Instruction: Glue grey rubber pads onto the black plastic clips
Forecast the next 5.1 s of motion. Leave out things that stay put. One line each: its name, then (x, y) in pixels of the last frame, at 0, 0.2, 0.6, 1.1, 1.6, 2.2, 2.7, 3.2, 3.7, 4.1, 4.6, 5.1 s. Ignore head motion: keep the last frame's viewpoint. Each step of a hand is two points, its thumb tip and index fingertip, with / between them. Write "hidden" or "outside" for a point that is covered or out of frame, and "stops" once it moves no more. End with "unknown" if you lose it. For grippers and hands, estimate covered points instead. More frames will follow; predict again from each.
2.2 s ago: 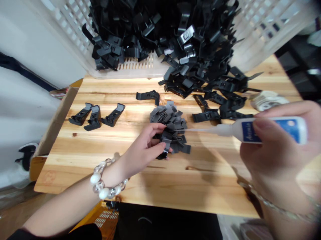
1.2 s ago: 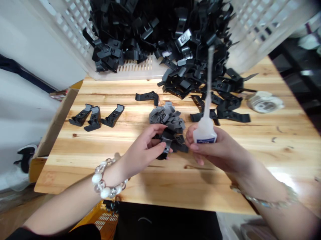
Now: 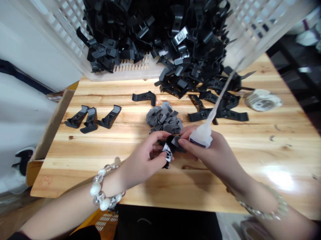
white glue bottle with blue label: (202, 135) (196, 140) (193, 145) (189, 145) (192, 140) (192, 140) (190, 139) (190, 138) (206, 127) (202, 130) (196, 126) (195, 122)
black plastic clip with grey pad: (168, 151) (168, 151) (168, 152) (168, 152) (169, 153) (169, 153) (170, 152) (171, 160) (145, 126) (125, 118) (123, 118) (121, 119)
black plastic clip: (144, 97) (144, 97) (144, 97) (144, 97) (144, 97) (144, 97) (144, 97) (144, 97) (144, 97) (144, 97) (148, 97) (150, 105)
left hand: (170, 152)/(171, 138) (170, 154)/(171, 138) (169, 154)/(171, 138) (169, 154)/(171, 138) (169, 157)/(172, 141) (169, 158)/(173, 141) (169, 157)/(173, 141) (172, 164)/(175, 146) (145, 129)/(144, 113) (125, 116)/(124, 104) (143, 107)/(144, 96) (150, 108)/(149, 101)
right hand: (178, 140)/(182, 142) (176, 143)/(180, 144) (177, 144)/(179, 145) (177, 145)/(178, 145) (175, 144)/(177, 140) (175, 145)/(177, 143) (174, 146)/(177, 142) (172, 149)/(178, 143) (183, 137)/(191, 127) (183, 137)/(189, 130) (185, 134)/(185, 131) (185, 127)/(187, 127)

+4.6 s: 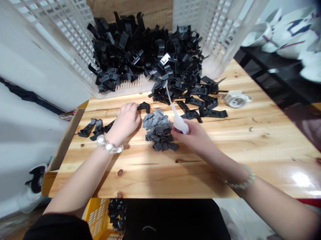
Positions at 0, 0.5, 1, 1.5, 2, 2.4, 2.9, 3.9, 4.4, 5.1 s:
white glue bottle with blue label: (181, 125) (181, 122) (181, 121) (186, 117) (189, 116) (185, 118) (184, 118) (182, 121) stops
black plastic clip: (143, 107) (144, 113) (154, 116) (159, 123) (163, 127) (163, 127) (147, 126) (149, 132) (160, 134) (159, 130)
grey rubber pad: hidden hidden hidden hidden (176, 124) (173, 129) (171, 129) hidden hidden hidden
left hand: (139, 115)/(140, 106) (145, 115)/(144, 110) (151, 117)/(154, 112) (156, 125)/(159, 120) (159, 129)/(161, 121) (158, 129)/(162, 123) (150, 125)/(151, 120) (153, 127)/(164, 123) (164, 137)/(174, 127) (157, 129)/(157, 119)
right hand: (172, 132)/(172, 129) (173, 127)/(175, 127) (172, 127)/(174, 126) (176, 123)/(180, 123) (177, 126)/(176, 121) (171, 127)/(176, 127) (171, 128)/(174, 126) (168, 132)/(171, 129) stops

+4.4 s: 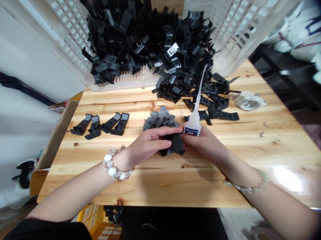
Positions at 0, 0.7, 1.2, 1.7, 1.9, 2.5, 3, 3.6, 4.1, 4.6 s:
white glue bottle with blue label: (193, 125) (194, 126) (198, 124) (200, 125) (199, 131) (210, 118) (206, 125) (201, 127) (201, 126) (197, 127)
black plastic clip: (174, 141) (172, 136) (167, 134) (168, 138) (171, 145) (173, 133) (172, 136) (174, 134) (175, 134) (177, 136)
grey rubber pad: hidden hidden (179, 136) (181, 130) (179, 135) (188, 130) (186, 138) (180, 138) stops
left hand: (175, 143)/(185, 130) (167, 132)/(167, 120) (163, 124)/(161, 118) (168, 132)/(166, 132) (173, 133)/(174, 136) (173, 137)/(179, 131) (174, 140)/(179, 132) (174, 140)/(180, 128) (178, 143)/(181, 128) (181, 144)/(183, 130)
right hand: (178, 136)/(179, 134) (177, 137)/(179, 134) (180, 136)/(182, 134) (181, 133)/(183, 132) (180, 139)/(182, 137) (188, 129)/(191, 126) (184, 140)/(188, 134) (180, 139)/(182, 136) (180, 136)/(184, 136) (178, 138)/(183, 135)

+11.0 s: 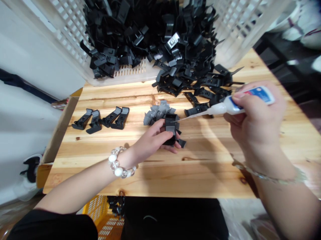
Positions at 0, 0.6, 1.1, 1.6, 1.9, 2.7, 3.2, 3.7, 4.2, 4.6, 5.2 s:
white glue bottle with blue label: (245, 101) (245, 100) (243, 100) (247, 99) (238, 93) (200, 127) (192, 130) (203, 119) (202, 121) (201, 122) (197, 123)
black plastic clip: (170, 129) (170, 130) (171, 130) (170, 130) (168, 127) (174, 131) (174, 131) (177, 134) stops
grey rubber pad: (170, 129) (170, 129) (171, 129) (170, 129) (168, 126) (173, 133) (173, 133) (180, 127) stops
left hand: (176, 132)/(176, 130) (176, 132)/(176, 131) (176, 133)/(177, 130) (176, 133)/(177, 130) (173, 129)/(174, 126) (178, 136)/(176, 127) (179, 137)/(178, 129) (180, 140)/(180, 129) stops
right hand: (233, 99)/(246, 96) (235, 99)/(249, 96) (232, 99)/(244, 95) (236, 97)/(248, 95) (246, 81)/(244, 93) (180, 136)/(185, 135) (177, 134)/(180, 134) (184, 127)/(188, 126) stops

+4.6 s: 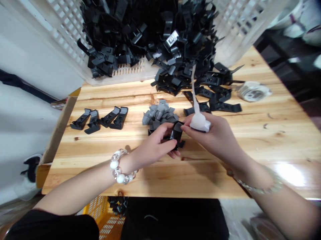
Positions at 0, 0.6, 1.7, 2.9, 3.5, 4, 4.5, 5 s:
white glue bottle with blue label: (200, 122) (196, 123) (197, 121) (195, 120) (193, 118) (199, 118) (197, 120) (196, 120)
black plastic clip: (176, 135) (176, 135) (176, 135) (175, 136) (175, 137) (177, 141) (171, 144) (170, 147)
grey rubber pad: (178, 127) (178, 127) (178, 127) (177, 128) (175, 131) (177, 132) (175, 133) (174, 133)
left hand: (179, 140)/(179, 130) (179, 140)/(180, 129) (179, 141)/(180, 130) (180, 141)/(180, 132) (181, 142)/(181, 136) (183, 138)/(181, 135) (176, 131)/(175, 131) (180, 134)/(179, 137)
right hand: (183, 127)/(186, 127) (182, 127)/(187, 127) (182, 127)/(186, 126) (177, 128)/(186, 126) (176, 130)/(184, 123) (178, 132)/(187, 124) (182, 130)/(184, 123) (182, 127)/(185, 122)

